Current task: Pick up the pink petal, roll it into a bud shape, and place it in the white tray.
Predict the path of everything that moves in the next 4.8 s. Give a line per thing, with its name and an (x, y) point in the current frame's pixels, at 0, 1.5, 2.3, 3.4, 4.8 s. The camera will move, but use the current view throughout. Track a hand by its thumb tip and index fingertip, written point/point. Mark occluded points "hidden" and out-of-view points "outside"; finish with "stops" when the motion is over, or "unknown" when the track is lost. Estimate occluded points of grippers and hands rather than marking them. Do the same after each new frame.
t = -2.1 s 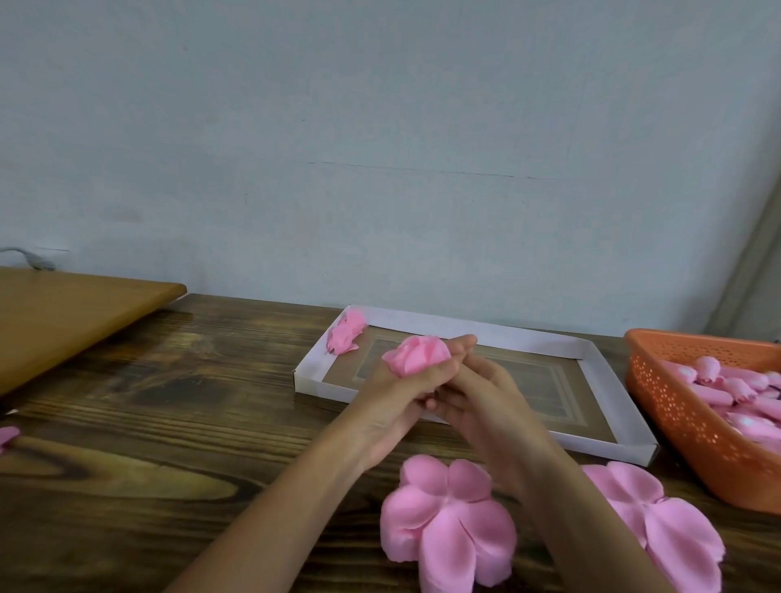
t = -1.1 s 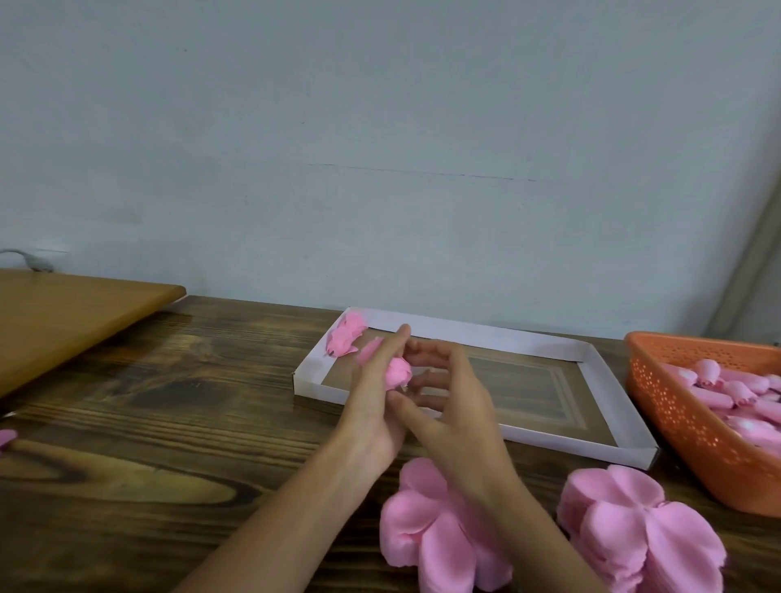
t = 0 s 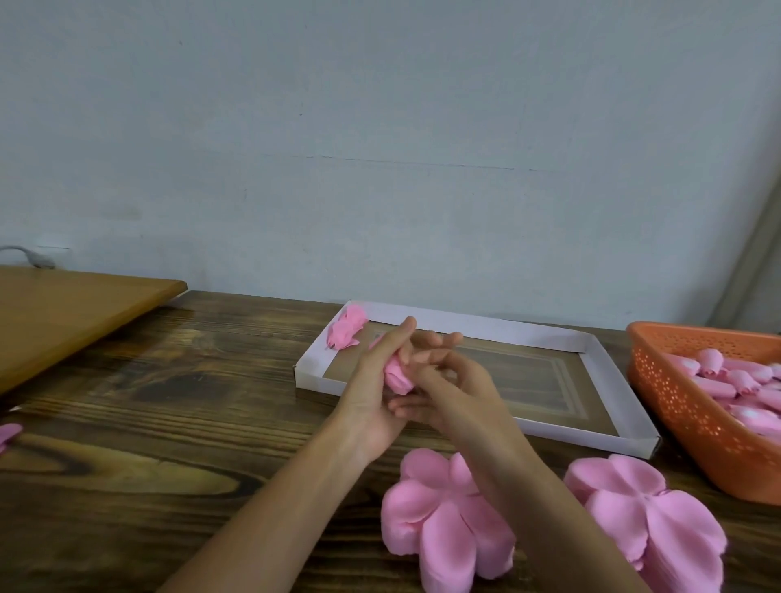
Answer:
pink rolled rose bud: (397, 373) (397, 366) (379, 366) (394, 357) (405, 353)
left hand: (427, 313)/(417, 355) (435, 317)/(428, 358) (381, 310)/(387, 347) (391, 309)/(414, 341) (383, 303)/(426, 335)
right hand: (404, 360)/(400, 365) (403, 361)/(391, 386) (424, 352)/(442, 372) (410, 377)/(401, 369) (415, 360)/(420, 356)

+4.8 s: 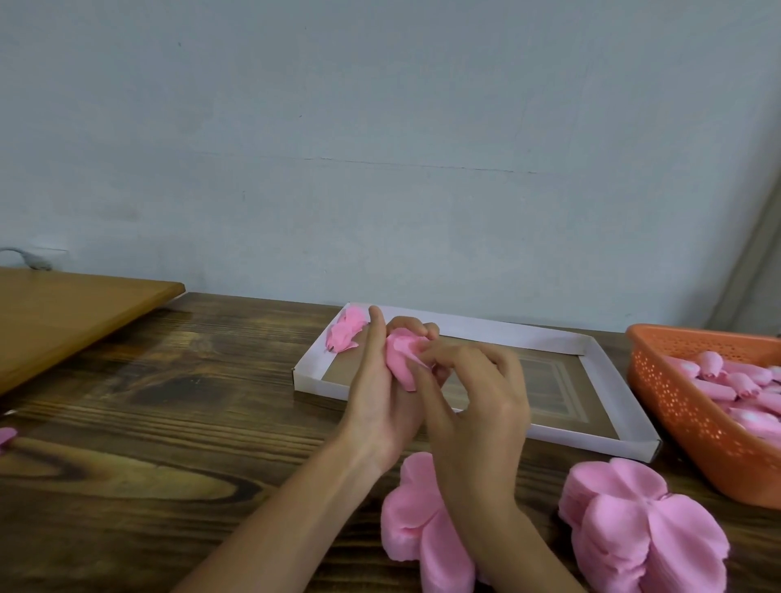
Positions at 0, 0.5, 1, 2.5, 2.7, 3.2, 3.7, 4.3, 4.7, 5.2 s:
pink rolled rose bud: (405, 356) (409, 354) (399, 348) (394, 363) (405, 364) (391, 357) (393, 364) (407, 374) (407, 373) (399, 375)
left hand: (383, 305)/(426, 338) (393, 304)/(436, 337) (441, 339)/(430, 320) (428, 321)/(420, 360) (426, 321)/(405, 367) (426, 354)/(414, 372) (428, 364)/(409, 383) (427, 323)/(449, 328) (425, 318)/(431, 347) (420, 322)/(413, 361)
right hand: (415, 363)/(420, 359) (417, 361)/(412, 351) (430, 364)/(420, 364) (408, 361)/(391, 369) (397, 368)/(386, 372) (427, 372)/(401, 337) (420, 383)/(398, 362) (394, 389)/(408, 348) (396, 385)/(402, 359) (397, 369)/(386, 381)

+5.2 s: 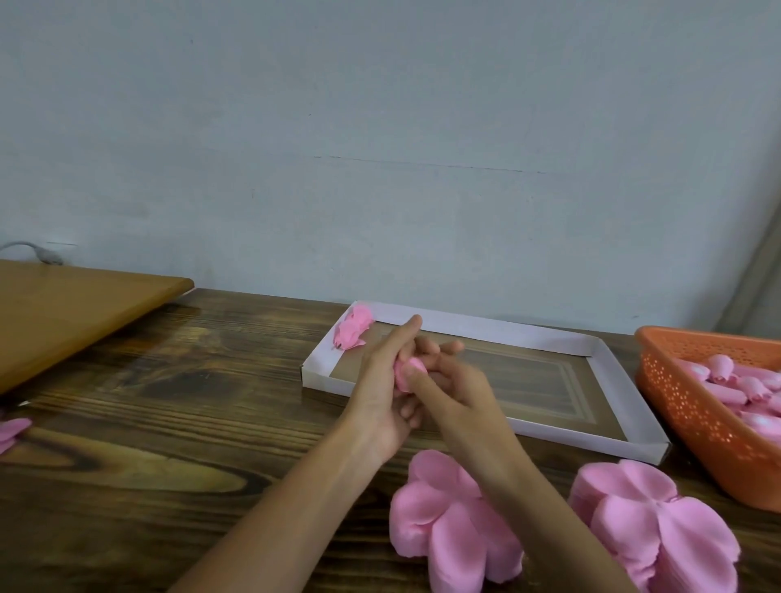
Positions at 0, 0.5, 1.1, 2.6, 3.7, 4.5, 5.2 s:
pink rolled rose bud: (409, 373) (409, 372) (388, 364) (430, 365) (346, 332) (347, 341) (343, 354)
left hand: (430, 321)/(422, 359) (427, 320)/(420, 360) (388, 299)/(399, 335) (417, 311)/(450, 327) (343, 351)/(322, 336) (349, 363)/(322, 324) unknown
right hand: (406, 367)/(396, 379) (399, 380)/(398, 376) (421, 368)/(438, 373) (424, 374)/(436, 365) (471, 341)/(479, 347) (648, 255)/(658, 265) unknown

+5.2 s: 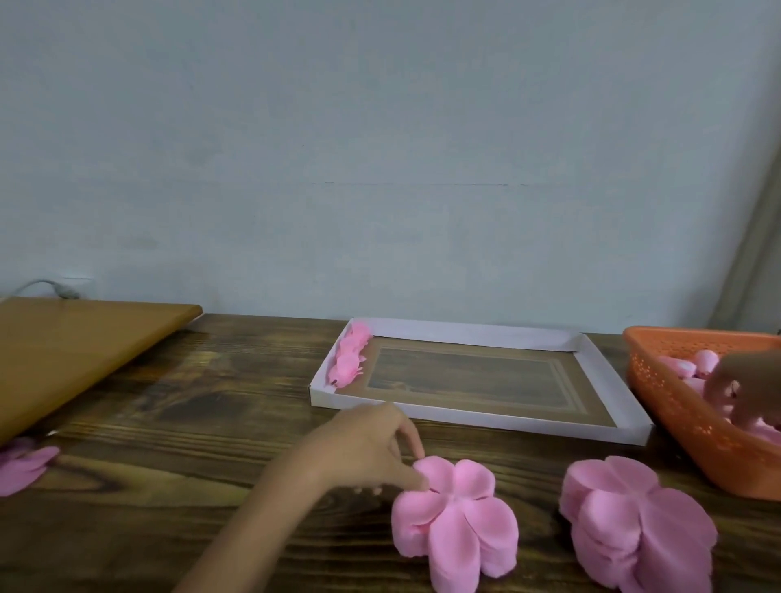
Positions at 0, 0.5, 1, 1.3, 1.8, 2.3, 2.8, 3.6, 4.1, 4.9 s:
pink five-lobed petal sheet: (453, 498) (451, 494) (450, 489) (450, 499) (418, 355) (429, 381) (445, 387) (437, 396) stops
pink foam bud core: hidden hidden (723, 352) (710, 337) (515, 294) (458, 348) (468, 364) (469, 367) (462, 367) (452, 373)

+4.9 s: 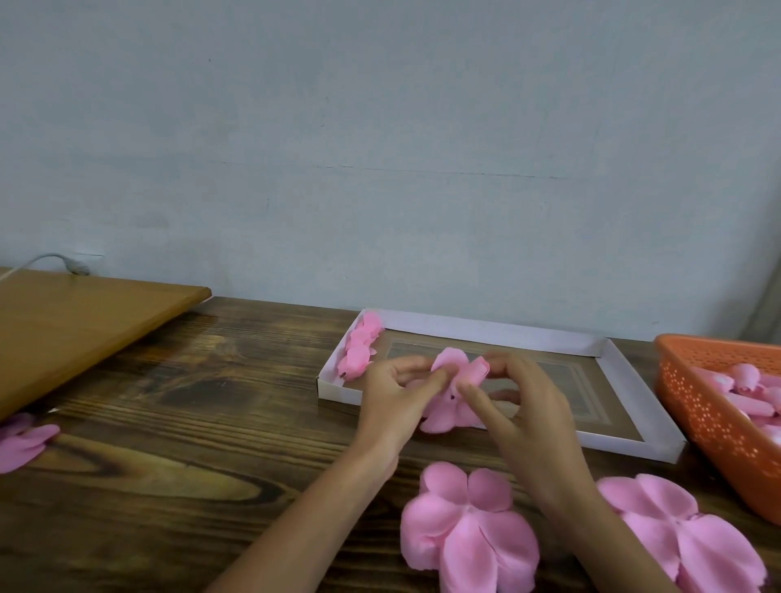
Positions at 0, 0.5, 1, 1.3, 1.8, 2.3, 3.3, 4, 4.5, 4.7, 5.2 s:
pink five-lobed petal sheet: (450, 395) (457, 405) (476, 390) (457, 391) (474, 404) (488, 386) (449, 423) (492, 384) (491, 378) (486, 381) (464, 393)
pink foam bud core: (472, 374) (474, 369) (503, 355) (481, 367) (487, 369) (518, 355) (453, 391) (513, 354) (517, 357) (504, 362) (479, 373)
left hand: (451, 365)/(451, 366) (459, 363)/(467, 384) (460, 380)/(452, 357) (444, 357)/(441, 355) (454, 346)/(473, 360) (465, 375)/(461, 371) (413, 344)/(465, 354) (471, 373)/(473, 353) (475, 380)/(452, 347) (469, 373)/(458, 348) (459, 348)/(451, 361)
right hand: (463, 384)/(471, 378) (462, 386)/(489, 366) (489, 369)/(499, 356) (467, 386)/(477, 366) (464, 383)/(484, 373) (498, 364)/(515, 361) (429, 402)/(458, 398) (491, 359)/(511, 362) (491, 360)/(517, 365) (477, 373)/(505, 371) (461, 388)/(492, 385)

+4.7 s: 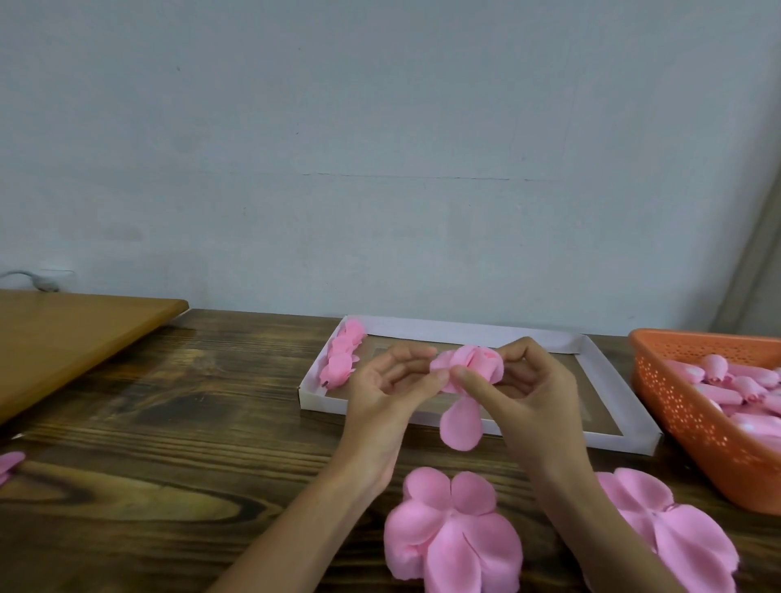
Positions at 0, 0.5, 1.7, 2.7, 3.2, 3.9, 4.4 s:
pink five-lobed petal sheet: (465, 384) (444, 398) (391, 425) (409, 406) (404, 417) (392, 413) (386, 427)
pink foam bud core: (482, 364) (457, 377) (365, 408) (394, 396) (396, 405) (377, 401) (372, 414)
left hand: (448, 377)/(436, 353) (437, 352)/(430, 365) (341, 360)/(365, 390) (364, 347)/(407, 390) (395, 348)/(397, 406) (347, 334)/(386, 371) (341, 362)/(376, 402)
right hand: (455, 377)/(483, 374) (440, 392)/(470, 388) (423, 465)/(406, 426) (411, 413)/(420, 420) (403, 423)/(414, 428) (407, 425)/(422, 419) (393, 444)/(410, 425)

